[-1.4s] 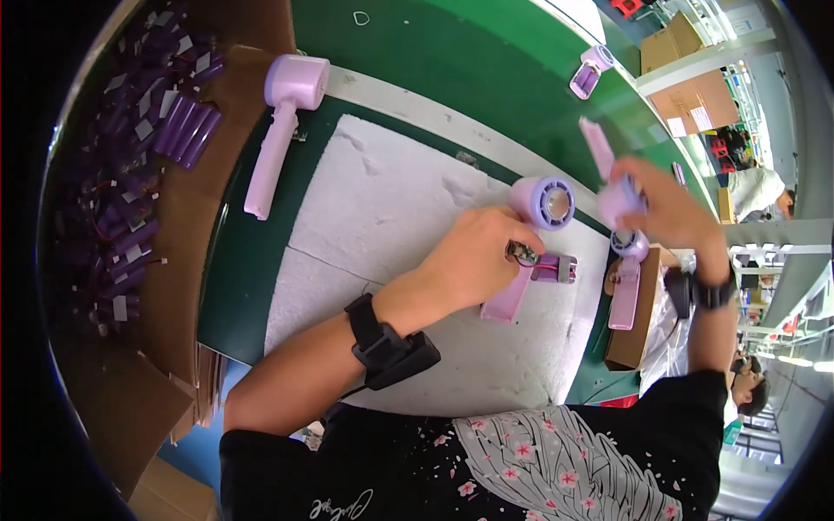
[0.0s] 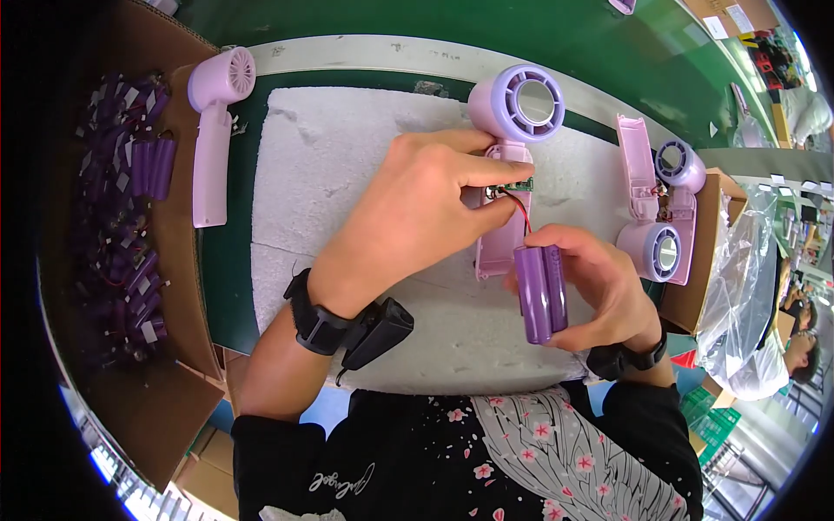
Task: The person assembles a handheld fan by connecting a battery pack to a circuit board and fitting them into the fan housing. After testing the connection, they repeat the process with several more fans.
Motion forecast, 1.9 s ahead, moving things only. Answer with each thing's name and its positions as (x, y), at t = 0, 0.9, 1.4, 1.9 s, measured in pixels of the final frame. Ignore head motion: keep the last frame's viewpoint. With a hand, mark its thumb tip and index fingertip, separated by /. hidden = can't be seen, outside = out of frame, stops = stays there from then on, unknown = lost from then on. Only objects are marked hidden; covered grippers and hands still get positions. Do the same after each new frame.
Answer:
purple battery pack: (541, 293) (515, 243) (516, 241) (510, 238)
left hand: (491, 202)/(523, 165) (502, 192)/(528, 167) (506, 190)/(524, 170) (498, 189)/(524, 166)
right hand: (548, 350)/(522, 231) (513, 283)/(521, 216) stops

